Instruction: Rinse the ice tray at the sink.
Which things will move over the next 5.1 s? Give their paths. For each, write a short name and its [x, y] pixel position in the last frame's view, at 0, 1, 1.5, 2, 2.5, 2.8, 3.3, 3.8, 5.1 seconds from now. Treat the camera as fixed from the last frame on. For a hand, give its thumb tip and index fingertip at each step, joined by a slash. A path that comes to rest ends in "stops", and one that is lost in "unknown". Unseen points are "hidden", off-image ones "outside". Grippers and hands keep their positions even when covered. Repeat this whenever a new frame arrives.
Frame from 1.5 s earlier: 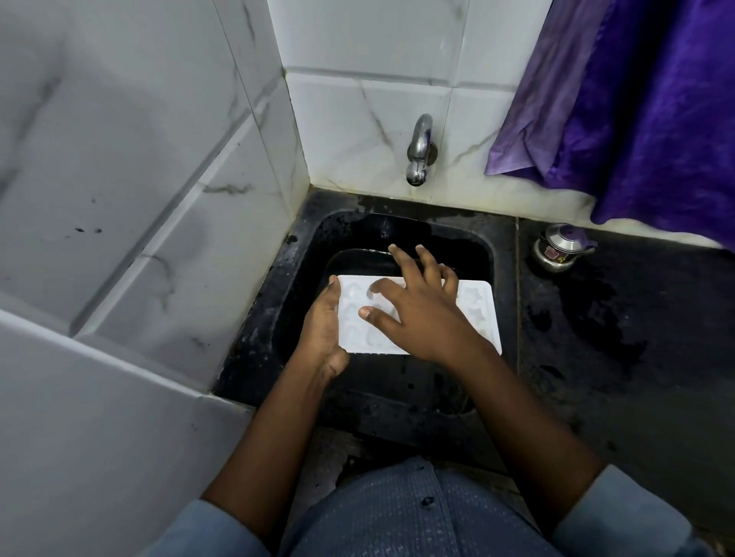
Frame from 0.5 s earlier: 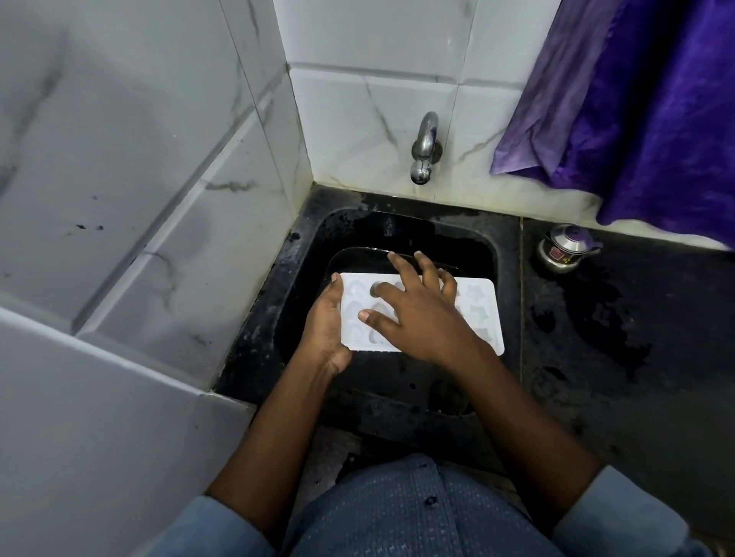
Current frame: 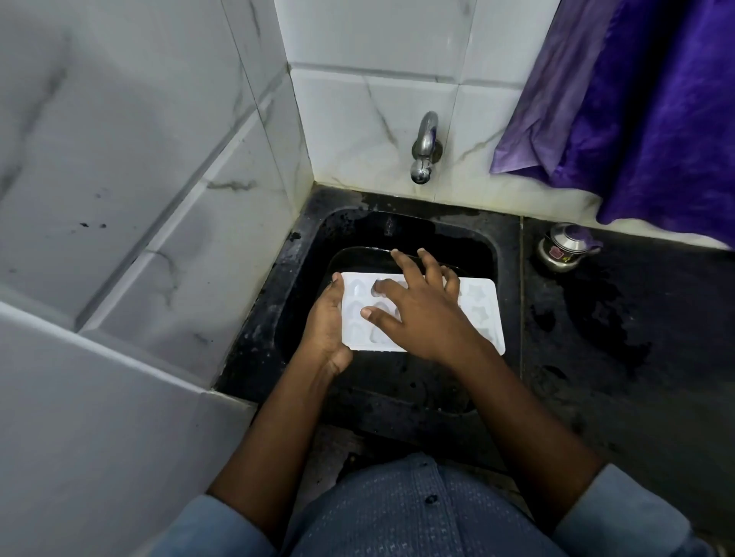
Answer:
right hand: [367, 307]/[373, 292] [344, 314]/[350, 294] [344, 309]/[348, 293] [340, 299]/[348, 293] [342, 302]/[346, 287] [345, 307]/[353, 295] [341, 322]/[347, 315] [332, 328]/[342, 314] [334, 327]/[343, 313]

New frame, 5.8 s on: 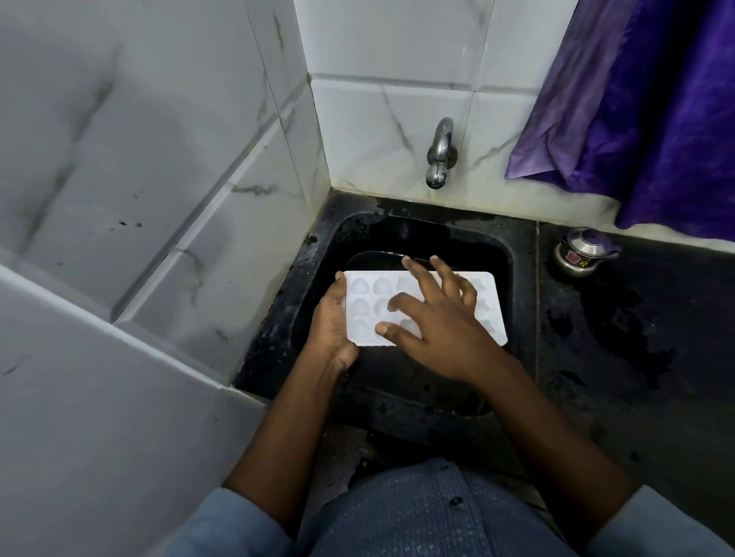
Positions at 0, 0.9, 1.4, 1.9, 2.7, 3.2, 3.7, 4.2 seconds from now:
right hand: [383, 322]/[388, 309] [371, 317]/[379, 311] [372, 316]/[382, 314] [370, 322]/[380, 321] [388, 325]/[397, 314] [395, 320]/[399, 315] [396, 313]/[402, 315] [391, 317]/[397, 316]

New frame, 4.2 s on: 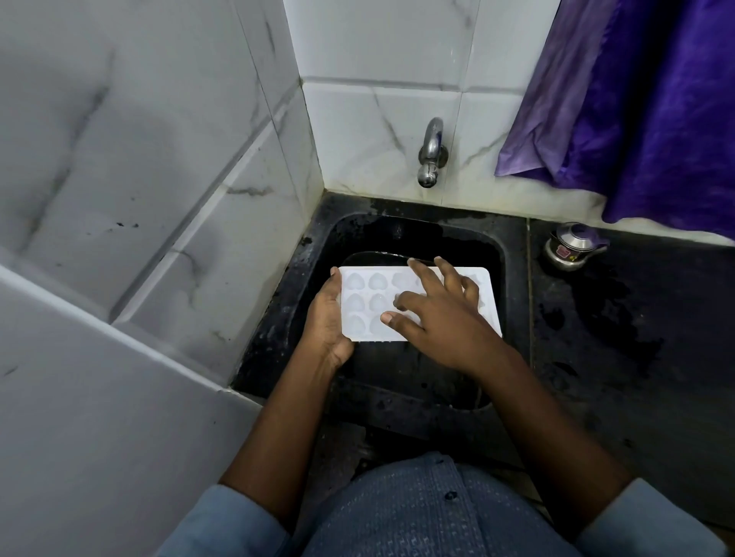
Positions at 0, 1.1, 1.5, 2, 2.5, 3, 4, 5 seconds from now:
white plastic ice tray: [418, 303] [413, 301] [413, 302] [415, 302] [409, 299] [408, 300] [408, 299] [401, 299]
right hand: [387, 311]/[394, 311] [406, 309]/[415, 299] [405, 310]/[414, 311] [411, 301]/[416, 305] [406, 306]/[410, 304] [403, 310]/[409, 305] [403, 307]/[409, 302] [421, 300]/[428, 301]

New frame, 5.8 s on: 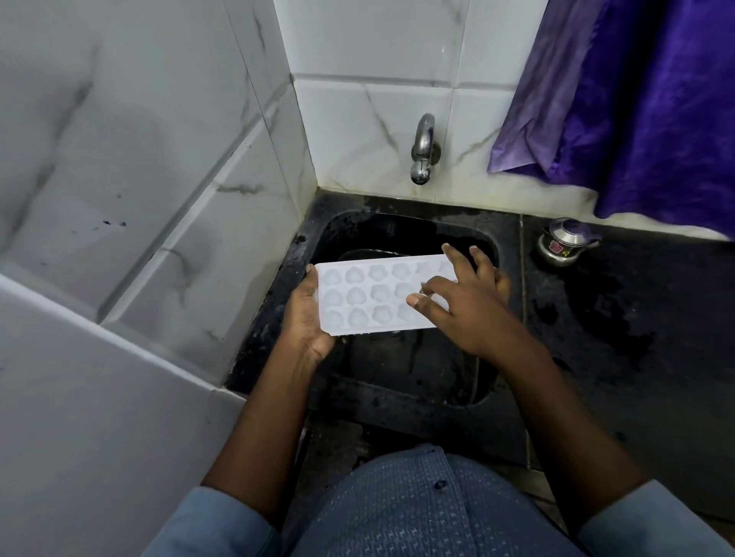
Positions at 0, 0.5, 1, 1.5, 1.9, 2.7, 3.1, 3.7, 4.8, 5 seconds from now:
white plastic ice tray: [393, 294] [393, 293] [385, 295] [386, 297] [386, 294] [386, 292] [386, 288] [380, 280] [387, 280] [389, 278]
left hand: [313, 264]/[353, 273] [312, 264]/[352, 273] [306, 265]/[343, 273] [303, 268]/[341, 275] [305, 268]/[343, 274] [307, 264]/[344, 270] [307, 262]/[344, 269] [301, 254]/[334, 259] [308, 254]/[343, 258] [310, 253]/[344, 256]
right hand: [413, 293]/[420, 298] [415, 297]/[418, 296] [435, 295]/[446, 297] [428, 298]/[434, 300] [429, 296]/[434, 294] [430, 295]/[435, 291] [432, 292]/[436, 287] [426, 305]/[432, 297] [434, 304]/[439, 300] [433, 303]/[444, 292]

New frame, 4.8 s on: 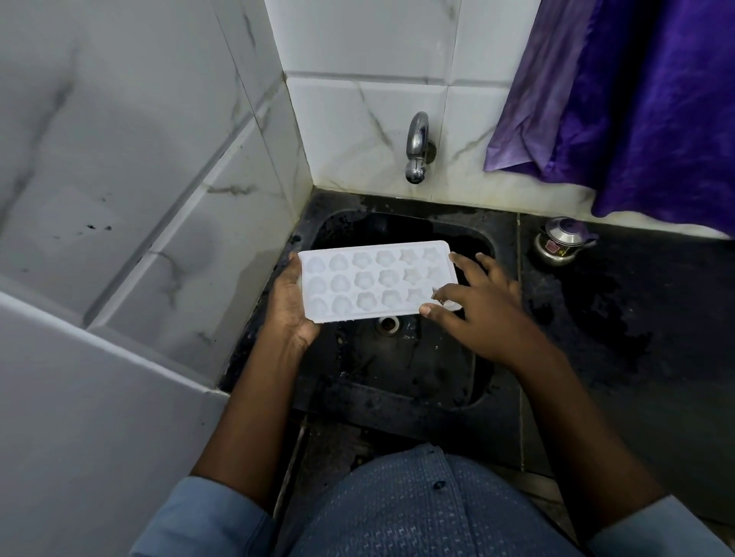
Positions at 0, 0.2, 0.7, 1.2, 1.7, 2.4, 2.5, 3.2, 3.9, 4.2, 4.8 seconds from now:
left hand: [299, 256]/[335, 259] [301, 255]/[336, 258] [312, 249]/[344, 257] [309, 249]/[343, 257] [310, 252]/[344, 260] stops
right hand: [425, 307]/[431, 302] [424, 305]/[436, 295] [407, 312]/[415, 304] [406, 317]/[414, 306] [408, 311]/[417, 306] [405, 308]/[419, 297] [397, 319]/[404, 301] [388, 320]/[395, 307] [389, 317]/[396, 305] stops

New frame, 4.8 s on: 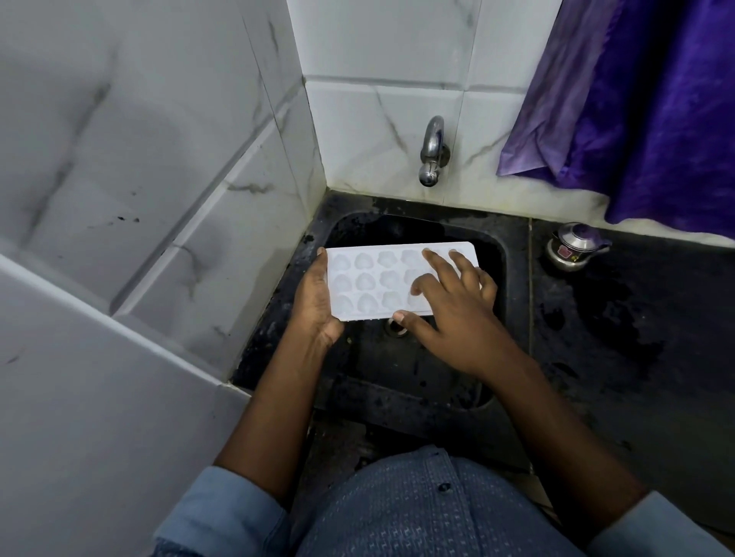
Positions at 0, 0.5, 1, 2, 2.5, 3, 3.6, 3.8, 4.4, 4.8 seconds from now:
left hand: [327, 247]/[363, 258] [326, 249]/[363, 261] [329, 250]/[366, 263] [330, 251]/[368, 263] [329, 253]/[366, 264] [333, 253]/[368, 264] [337, 254]/[375, 264] stops
right hand: [401, 312]/[412, 299] [380, 326]/[386, 303] [377, 323]/[386, 310] [380, 309]/[387, 309] [382, 312]/[388, 309] [370, 317]/[375, 301] [363, 321]/[372, 311] [365, 319]/[373, 308] [362, 315]/[373, 305] [346, 318]/[347, 309]

